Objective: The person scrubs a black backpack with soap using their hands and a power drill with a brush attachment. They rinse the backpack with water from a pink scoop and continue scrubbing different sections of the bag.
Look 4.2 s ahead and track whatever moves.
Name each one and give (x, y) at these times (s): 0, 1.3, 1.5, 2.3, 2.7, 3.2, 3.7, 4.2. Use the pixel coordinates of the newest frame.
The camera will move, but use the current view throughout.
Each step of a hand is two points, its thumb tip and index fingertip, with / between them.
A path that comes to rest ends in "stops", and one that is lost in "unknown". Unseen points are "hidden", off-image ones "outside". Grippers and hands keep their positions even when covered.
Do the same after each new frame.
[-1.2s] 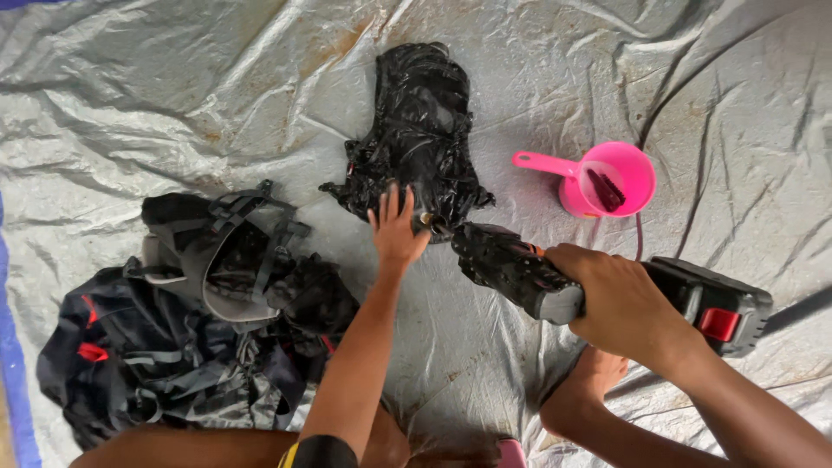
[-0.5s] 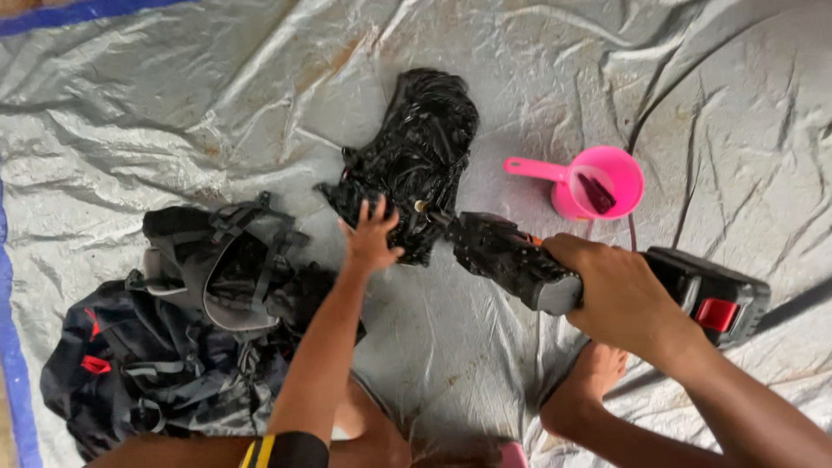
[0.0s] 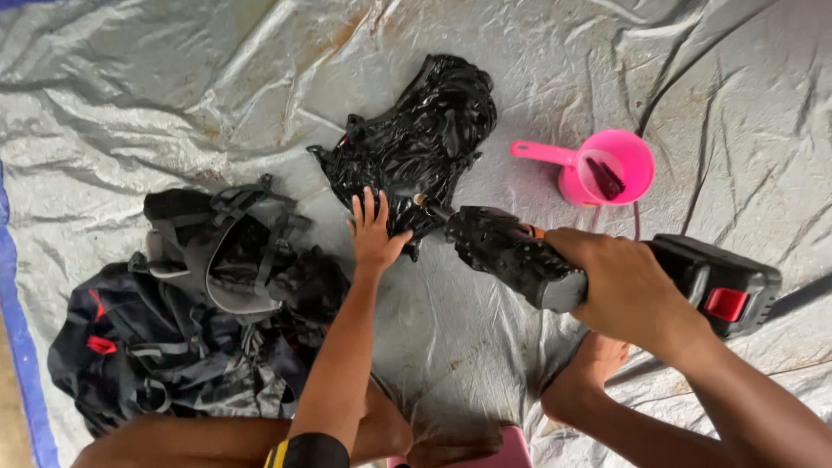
small wet black backpack: (410, 153) (411, 156) (408, 154) (407, 157) (404, 155) (408, 152) (413, 166) (432, 194)
black cordless drill-style spray gun: (575, 268) (578, 223) (572, 212) (560, 218) (565, 212) (562, 220) (576, 220) (571, 218)
left hand: (411, 230)/(383, 191) (419, 238)/(408, 181) (419, 238)/(406, 181) (420, 237)/(406, 180) (420, 236)/(405, 180) (421, 236)/(405, 179) (446, 249)/(413, 195) (446, 260)/(415, 212)
right hand: (587, 296)/(541, 246) (580, 247)/(567, 203) (573, 236)/(566, 193) (559, 243)/(543, 205) (564, 239)/(552, 189) (563, 246)/(553, 203) (573, 245)/(564, 197) (572, 245)/(563, 207)

